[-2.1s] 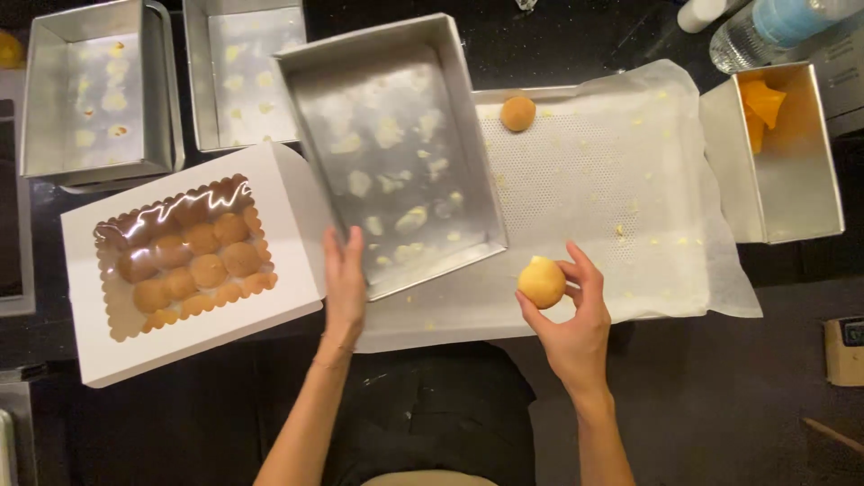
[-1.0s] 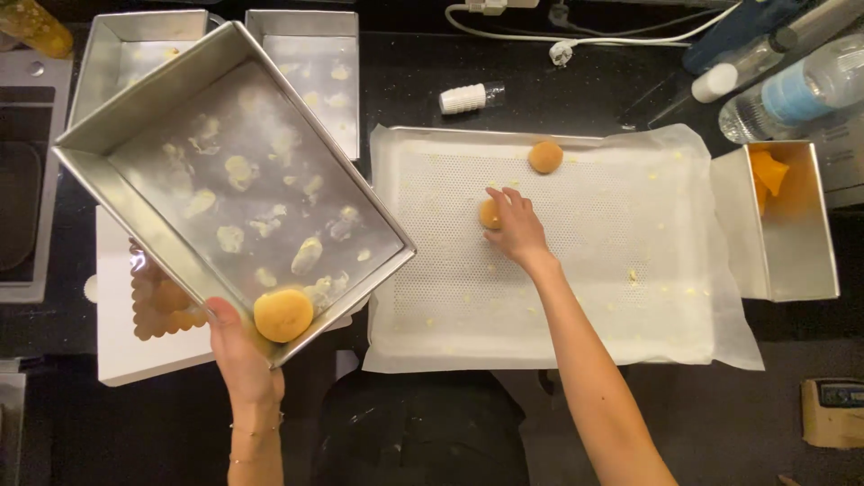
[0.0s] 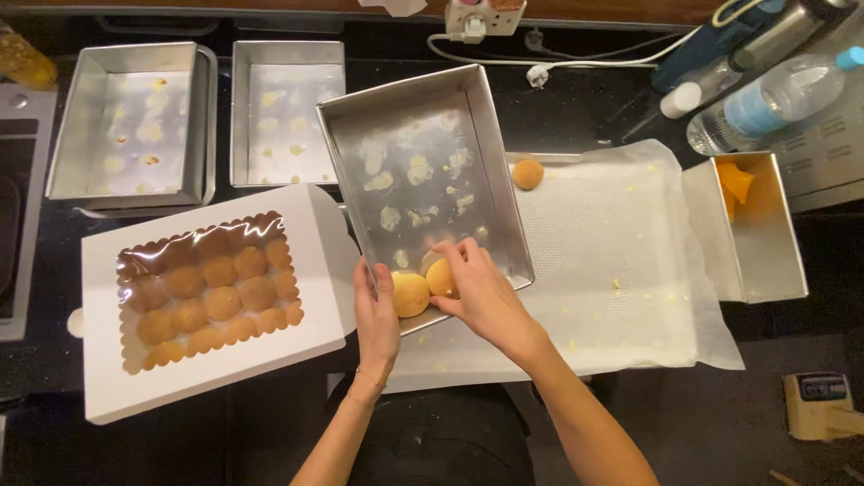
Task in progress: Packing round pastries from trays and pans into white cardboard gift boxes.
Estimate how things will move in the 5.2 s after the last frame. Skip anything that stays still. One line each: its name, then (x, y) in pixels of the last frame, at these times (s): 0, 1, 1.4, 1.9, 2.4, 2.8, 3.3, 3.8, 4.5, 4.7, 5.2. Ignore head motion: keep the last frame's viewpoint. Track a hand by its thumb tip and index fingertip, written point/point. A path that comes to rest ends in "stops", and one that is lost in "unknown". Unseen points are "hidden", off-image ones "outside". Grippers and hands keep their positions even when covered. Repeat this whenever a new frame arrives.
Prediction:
rectangular metal baking pan: (423, 193) (181, 338) outside outside outside outside outside outside outside outside outside
round golden pastry: (408, 293) (266, 424) outside outside outside outside outside outside outside outside outside
round golden pastry: (441, 277) (284, 368) outside outside outside outside outside outside outside outside outside
round golden pastry: (528, 173) (516, 123) outside outside outside outside outside outside outside hidden hidden
left hand: (378, 269)/(373, 254) (188, 459)/(206, 415) outside outside outside outside outside outside outside outside outside
right hand: (432, 300)/(435, 253) (488, 130)/(486, 107) outside outside outside outside outside outside outside outside outside

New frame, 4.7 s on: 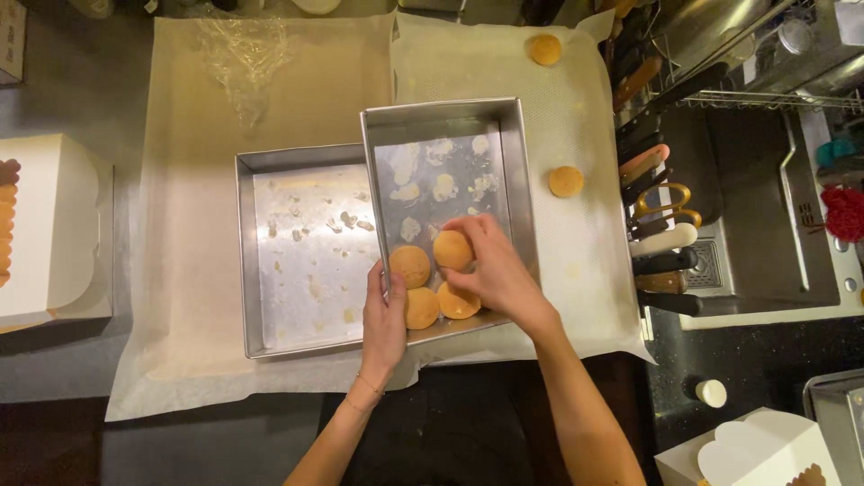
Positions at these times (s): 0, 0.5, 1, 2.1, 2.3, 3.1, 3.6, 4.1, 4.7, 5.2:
rectangular metal baking pan: (450, 216) (442, 219) (424, 220) (394, 213) (390, 214) (370, 208) (384, 211) (419, 226) (384, 230) (342, 290)
round golden pastry: (420, 308) (416, 306) (411, 309) (361, 306) (357, 307) (357, 309) (359, 314) (368, 314) (364, 324) (375, 379)
round golden pastry: (458, 300) (454, 302) (451, 301) (407, 296) (403, 297) (403, 290) (406, 297) (410, 308) (409, 306) (414, 350)
round golden pastry: hidden hidden hidden (448, 286) (444, 289) (446, 273) (449, 280) (450, 303) (454, 288) (448, 314)
round golden pastry: (409, 266) (404, 270) (386, 279) (368, 258) (366, 259) (349, 268) (360, 268) (385, 264) (357, 283) (346, 362)
round golden pastry: (452, 248) hidden hidden (393, 251) (390, 253) (384, 247) (388, 253) (404, 262) (392, 262) (376, 317)
round golden pastry: (532, 188) (532, 188) (532, 188) (445, 237) (437, 245) (435, 226) (442, 231) (457, 257) (443, 239) (413, 276)
round golden pastry: (564, 181) (564, 181) (564, 181) (564, 181) (564, 181) (564, 181) (558, 197) (434, 199) (336, 236) (305, 325)
left hand: (396, 275)/(392, 258) (384, 269)/(396, 264) (376, 278)/(392, 273) (329, 271)/(341, 257) (325, 271)/(340, 256) (306, 280)/(331, 263) (315, 284)/(339, 268) (344, 278)/(347, 257) (314, 297)/(330, 277) (337, 339)/(339, 320)
right hand: (447, 272)/(452, 228) (417, 273)/(415, 231) (418, 250)/(413, 215) (449, 257)/(436, 217) (431, 261)/(420, 226) (537, 197)/(561, 164) (543, 206)/(562, 182) (423, 229)/(411, 175) (542, 12)/outside (549, 31)/(569, 3)

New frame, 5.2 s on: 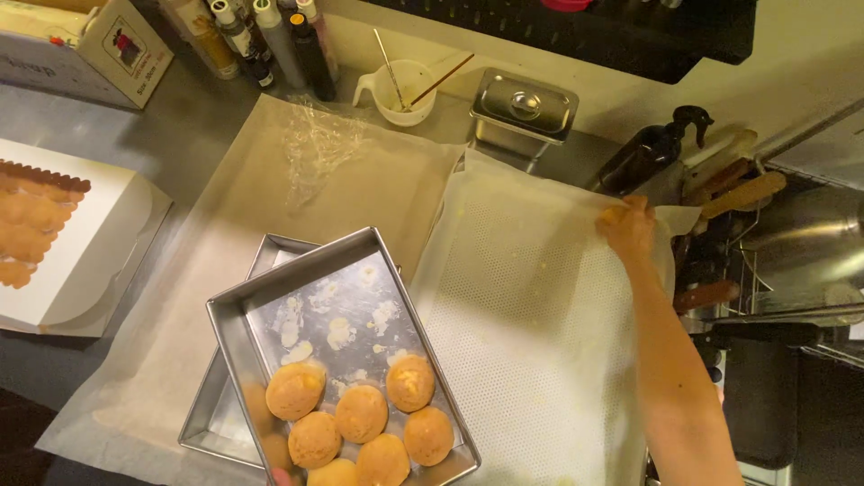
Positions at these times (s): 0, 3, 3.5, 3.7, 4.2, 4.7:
red marker pen: hidden (106, 273) outside hidden hidden hidden
right hand: (601, 212)/(625, 197) (74, 259)/(107, 290) outside unknown

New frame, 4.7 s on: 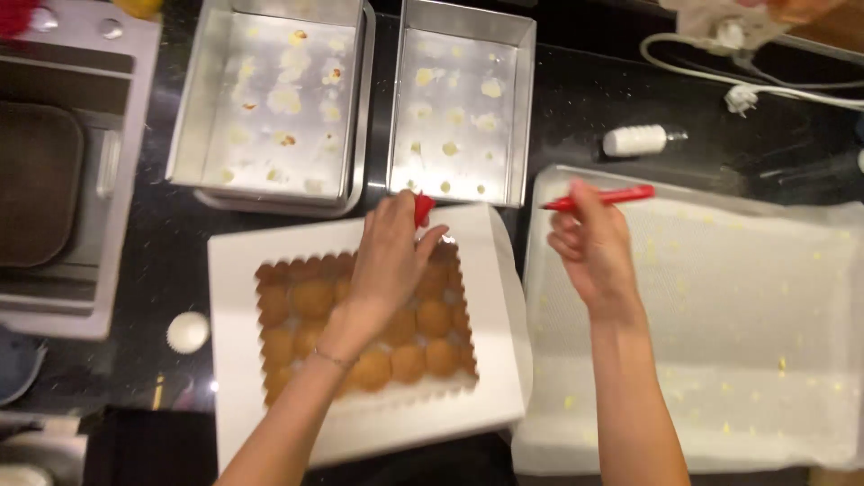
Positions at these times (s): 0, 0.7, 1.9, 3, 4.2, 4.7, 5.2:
red marker pen: (601, 198) (516, 145) (521, 157) (429, 428) hidden hidden outside
red marker cap: (423, 208) (418, 134) (425, 132) outside hidden hidden hidden
left hand: (442, 231)/(419, 212) (454, 242)/(443, 222) (459, 242)/(446, 229) (392, 417)/(352, 395) unknown
right hand: (583, 186)/(578, 205) (496, 178)/(510, 187) (497, 189)/(513, 195) (433, 377)/(412, 363) unknown

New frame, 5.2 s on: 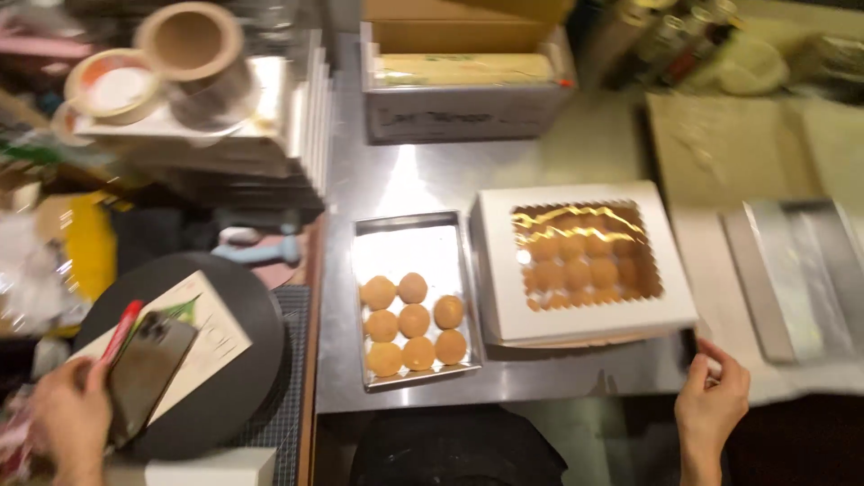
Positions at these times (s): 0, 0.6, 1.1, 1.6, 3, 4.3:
red marker pen: (119, 335) hidden hidden hidden (96, 302) hidden
white windowed gift box of pastries: (585, 261) (483, 235) (432, 246) (425, 254) (484, 214) (485, 320)
left hand: (107, 361)/(92, 367) (498, 328)/(490, 299) (491, 321)/(487, 305) (491, 320)/(485, 311) (417, 259)/(404, 252) (396, 366)/(392, 358)
right hand: (698, 359)/(698, 347) (593, 317)/(594, 290) (560, 271)/(550, 255) (552, 276)/(545, 259) (591, 244)/(584, 237) (597, 337)/(578, 333)

